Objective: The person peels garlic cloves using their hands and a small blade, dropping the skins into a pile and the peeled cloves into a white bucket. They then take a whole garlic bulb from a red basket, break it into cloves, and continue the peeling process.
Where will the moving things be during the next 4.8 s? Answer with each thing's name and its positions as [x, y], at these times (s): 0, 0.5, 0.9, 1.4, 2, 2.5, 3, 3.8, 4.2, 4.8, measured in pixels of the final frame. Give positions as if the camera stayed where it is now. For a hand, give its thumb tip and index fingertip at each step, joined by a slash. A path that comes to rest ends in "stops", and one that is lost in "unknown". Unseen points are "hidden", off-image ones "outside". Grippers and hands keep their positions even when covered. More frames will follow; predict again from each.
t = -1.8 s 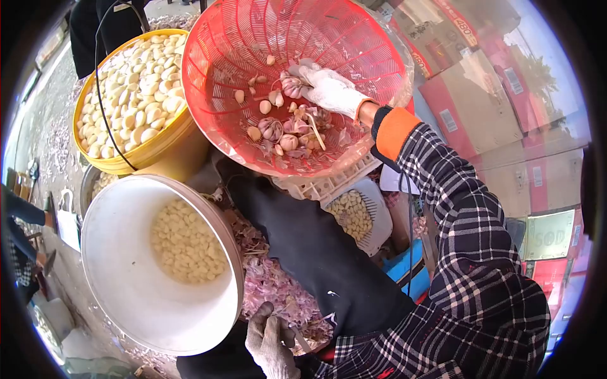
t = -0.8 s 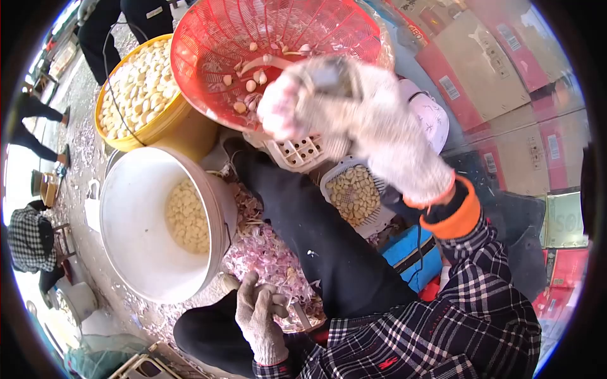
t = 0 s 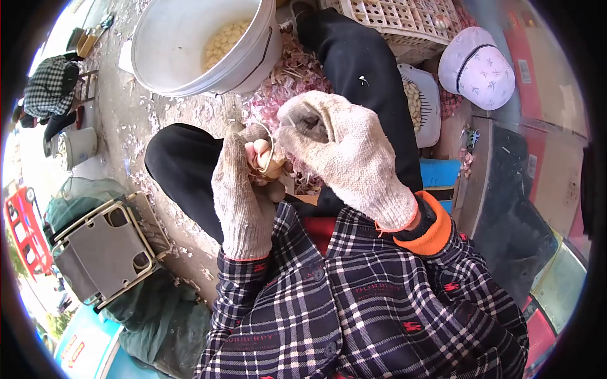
garlic bulb with stem: [265, 158] [270, 166] [272, 162] [275, 168] [282, 171] [291, 183] [271, 191] [269, 212] [288, 200] [251, 192]
small metal blade: [308, 123] [308, 132] [315, 199] [294, 162] [305, 157] [316, 123] [311, 150] [302, 193] [304, 174] [307, 161]
garlic clove: hidden hidden hidden hidden hidden [296, 155] [273, 166] [285, 192] [289, 169] [268, 172]
left hand: [232, 139]/[256, 156] [241, 145]/[266, 138] [239, 141]/[259, 151] [249, 144]/[273, 148] [261, 147]/[274, 146] [273, 153]/[285, 138] [254, 159]/[273, 150] [280, 183]/[285, 173] [288, 172]/[287, 156] [277, 176]/[266, 155]
right hand: [286, 133]/[290, 114] [283, 141]/[288, 147] [306, 190]/[300, 177] [283, 167]/[285, 149] [289, 154]/[287, 153] [300, 134]/[301, 150] [304, 169]/[306, 143] [307, 198]/[309, 185] [302, 180]/[317, 192] [307, 174]/[313, 159]

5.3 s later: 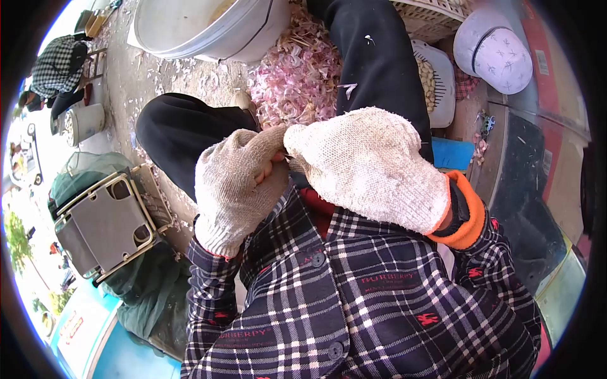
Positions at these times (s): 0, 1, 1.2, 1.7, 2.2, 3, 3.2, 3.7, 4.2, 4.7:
garlic bulb with stem: [265, 172] [269, 177] [265, 179] [283, 181] [251, 177] [212, 85] [234, 108] [269, 113] [262, 118] [263, 123]
small metal blade: [303, 124] [304, 118] [308, 112] [310, 116] [318, 114] [322, 103] [316, 105] [289, 127] [301, 114] [326, 84]
garlic clove: [279, 155] [275, 146] [271, 151] [260, 152] [270, 149] outside hidden hidden hidden hidden
left hand: [272, 165]/[283, 131] [254, 139]/[274, 123] [236, 143]/[272, 123] [284, 139]/[282, 123] [220, 132]/[263, 118] [160, 49]/[208, 37] [184, 65]/[232, 57] [237, 73]/[255, 76] [231, 71]/[258, 74] [236, 84]/[270, 79]
right hand: [307, 161]/[304, 147] [286, 138]/[301, 135] [285, 137]/[288, 136] [289, 135]/[301, 122] [294, 142]/[284, 139] [302, 116]/[318, 118] [299, 114]/[308, 113] [271, 125]/[283, 108] [278, 124]/[284, 111] [291, 101]/[292, 101]

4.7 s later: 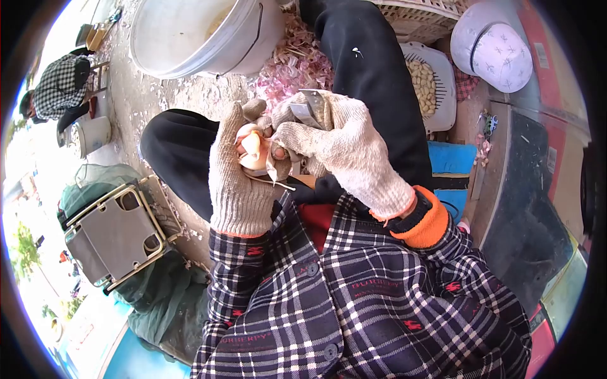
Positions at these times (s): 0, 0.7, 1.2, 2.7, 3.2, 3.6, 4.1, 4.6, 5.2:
garlic bulb with stem: [254, 150] [248, 177] [273, 187] [278, 185] [256, 191] [255, 190] [263, 191] [259, 192] [254, 192]
small metal blade: [309, 110] [312, 110] [301, 132] [294, 151] [298, 160] [322, 112] [293, 136] [298, 142] [314, 123]
garlic clove: hidden hidden [277, 142] [278, 148] [256, 150] [261, 146] [271, 150] [279, 158] [254, 153]
left hand: [228, 113]/[259, 106] [226, 122]/[257, 117] [259, 145]/[284, 137] [273, 143]/[279, 130] [231, 139]/[271, 136] [234, 140]/[267, 128] [248, 143]/[270, 142] [279, 151]/[284, 147] [231, 145]/[269, 130]
right hand: [277, 131]/[279, 128] [294, 131]/[304, 126] [283, 146]/[286, 126] [289, 158]/[292, 152] [293, 163]/[293, 158] [304, 124]/[307, 124] [279, 159]/[287, 157] [284, 160]/[288, 144] [310, 130]/[313, 118]

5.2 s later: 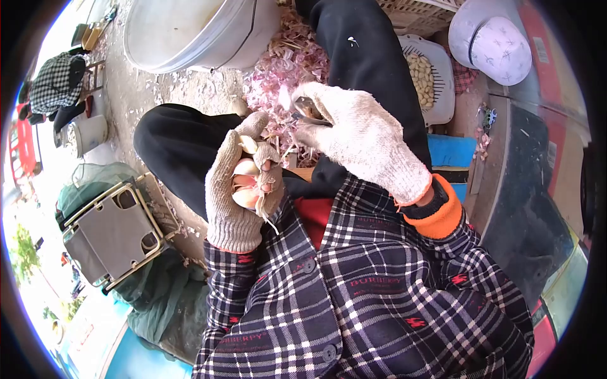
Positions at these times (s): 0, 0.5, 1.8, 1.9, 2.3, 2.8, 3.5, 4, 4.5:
garlic bulb with stem: [248, 185] [265, 187] [287, 157] [286, 157] [279, 165] [269, 181] [268, 184] [268, 187] [255, 184]
small metal blade: [310, 112] [291, 138] [456, 71] [443, 69] [300, 125] [311, 103] [298, 108] [298, 107] [302, 139]
garlic clove: [248, 144] [266, 143] [436, 92] hidden hidden hidden hidden hidden hidden
garlic clove: hidden hidden hidden hidden hidden hidden [279, 131] [281, 138] [265, 142]
left hand: [224, 136]/[263, 120] [243, 133]/[267, 132] [264, 99]/[293, 106] [262, 100]/[289, 106] [246, 103]/[266, 104] [263, 132]/[290, 118] [264, 132]/[286, 121] [269, 134]/[285, 128] [247, 134]/[272, 139]
right hand: [307, 120]/[310, 107] [272, 153]/[283, 138] [435, 69]/[435, 66] [415, 70]/[414, 67] [280, 131]/[285, 128] [285, 119]/[302, 108] [283, 127]/[282, 110] [282, 132]/[285, 110] [297, 148]/[298, 126]

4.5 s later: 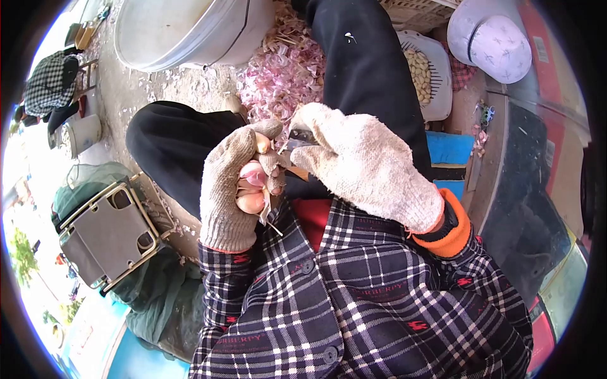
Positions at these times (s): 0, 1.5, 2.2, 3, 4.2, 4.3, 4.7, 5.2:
garlic bulb with stem: [252, 188] [270, 202] [259, 177] [267, 200] [280, 171] [294, 152] [280, 167] [268, 178]
small metal blade: [301, 140] [299, 148] [307, 131] [324, 124] [345, 93] [442, 61] [384, 85] [297, 141]
garlic clove: [262, 143] [270, 148] [283, 155] [286, 145] [323, 105] [413, 57] hidden hidden
left hand: [243, 135]/[269, 140] [278, 148]/[280, 136] [293, 157]/[284, 149] [267, 154]/[271, 130] [251, 114]/[288, 100] [251, 106]/[293, 92] [243, 108]/[271, 94] [228, 115]/[240, 97]
right hand: [296, 150]/[296, 127] [297, 156]/[297, 147] [293, 154]/[300, 134] [297, 143]/[303, 145] [321, 111]/[324, 99] [399, 69]/[401, 56] [356, 98]/[358, 91] [269, 161]/[272, 135]

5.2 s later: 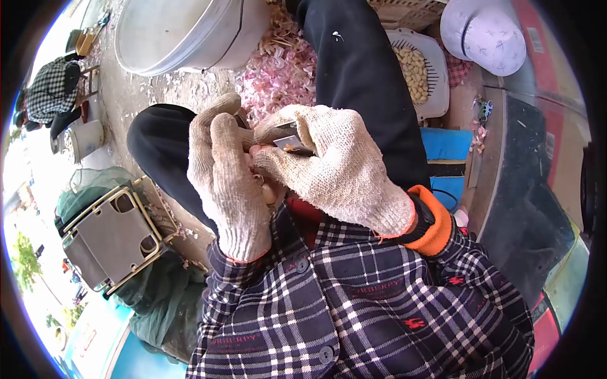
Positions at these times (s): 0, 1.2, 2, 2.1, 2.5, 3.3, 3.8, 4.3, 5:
garlic bulb with stem: [263, 177] [254, 176] [279, 184] [284, 187] [257, 186] [261, 183] [268, 193] [275, 191] [245, 184]
small metal blade: [290, 140] [277, 157] [295, 151] [298, 148] [287, 165] [304, 129] [317, 121] [319, 120] [313, 151]
garlic clove: hidden [251, 149] [278, 147] [281, 142] [268, 150] [269, 149] [277, 155] [281, 146] [242, 141]
left hand: [222, 117]/[234, 99] [235, 126]/[252, 120] [270, 134]/[282, 126] [278, 136]/[286, 122] [241, 140]/[262, 126] [251, 136]/[266, 128] [254, 142]/[269, 133] [271, 140]/[265, 122] [225, 132]/[257, 120]
right hand: [263, 160]/[265, 135] [279, 171]/[286, 149] [285, 165]/[289, 168] [289, 159]/[293, 165] [287, 168]/[293, 180] [273, 145]/[291, 153] [287, 139]/[289, 143] [289, 139]/[293, 142] [282, 179]/[285, 176]

